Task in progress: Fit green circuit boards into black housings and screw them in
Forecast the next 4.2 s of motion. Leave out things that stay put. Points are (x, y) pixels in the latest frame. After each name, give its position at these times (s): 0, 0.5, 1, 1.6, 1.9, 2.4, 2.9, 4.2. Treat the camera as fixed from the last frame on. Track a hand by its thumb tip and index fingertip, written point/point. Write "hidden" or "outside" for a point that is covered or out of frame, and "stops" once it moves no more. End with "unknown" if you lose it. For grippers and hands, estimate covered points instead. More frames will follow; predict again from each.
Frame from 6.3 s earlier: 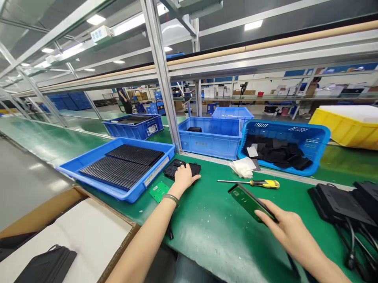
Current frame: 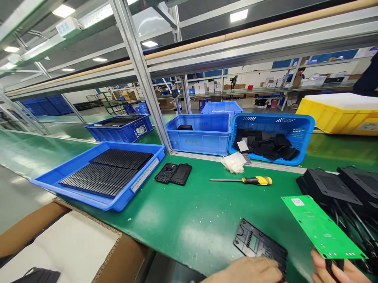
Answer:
green circuit board with cables: hidden hidden (252, 232) (229, 255) (232, 266) (227, 252) stops
black plastic housing: (260, 246) (234, 225) (228, 253) (222, 245) (222, 244) (223, 244) (224, 247) (225, 250)
left hand: outside (236, 243)/(239, 219) (230, 272)/(226, 235) outside/(238, 247) (237, 269)/(235, 245) (231, 277)/(236, 245) outside/(239, 245) outside/(236, 245)

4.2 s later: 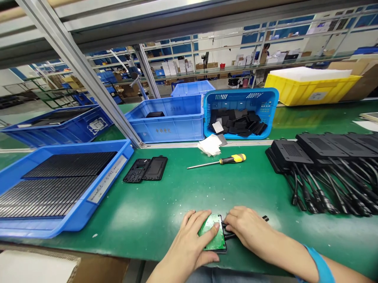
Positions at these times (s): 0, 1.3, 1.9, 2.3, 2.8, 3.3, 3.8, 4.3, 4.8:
yellow and black screwdriver: (220, 162) (220, 162) (220, 162) (220, 162) (220, 162) (220, 162) (220, 162) (218, 169) (209, 198)
left hand: (219, 263)/(218, 227) (215, 251)/(219, 227) (217, 282)/(219, 234) (216, 258)/(218, 236) (221, 275)/(216, 239) (226, 281)/(217, 238) (221, 246)/(220, 236) (220, 244)/(221, 237) (219, 243)/(220, 240)
right hand: (228, 225)/(228, 231) (233, 240)/(226, 236) (228, 235)/(222, 236) (229, 235)/(224, 239) (214, 260)/(213, 227) (218, 251)/(212, 230) (220, 235)/(213, 230) (222, 171)/(222, 172) (192, 205)/(195, 208)

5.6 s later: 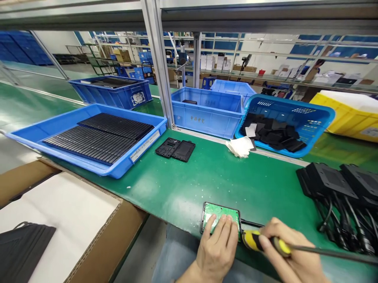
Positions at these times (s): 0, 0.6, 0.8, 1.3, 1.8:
yellow and black screwdriver: (291, 248) (232, 237) (256, 212) (271, 223) (258, 184)
left hand: (230, 236)/(236, 224) (240, 245)/(243, 230) (239, 243)/(243, 230) (236, 265)/(234, 201) (196, 161)/(193, 148)
right hand: (262, 238)/(265, 246) (213, 231)/(212, 235) (235, 211)/(235, 214) (245, 218)/(245, 218) (248, 197)/(244, 187)

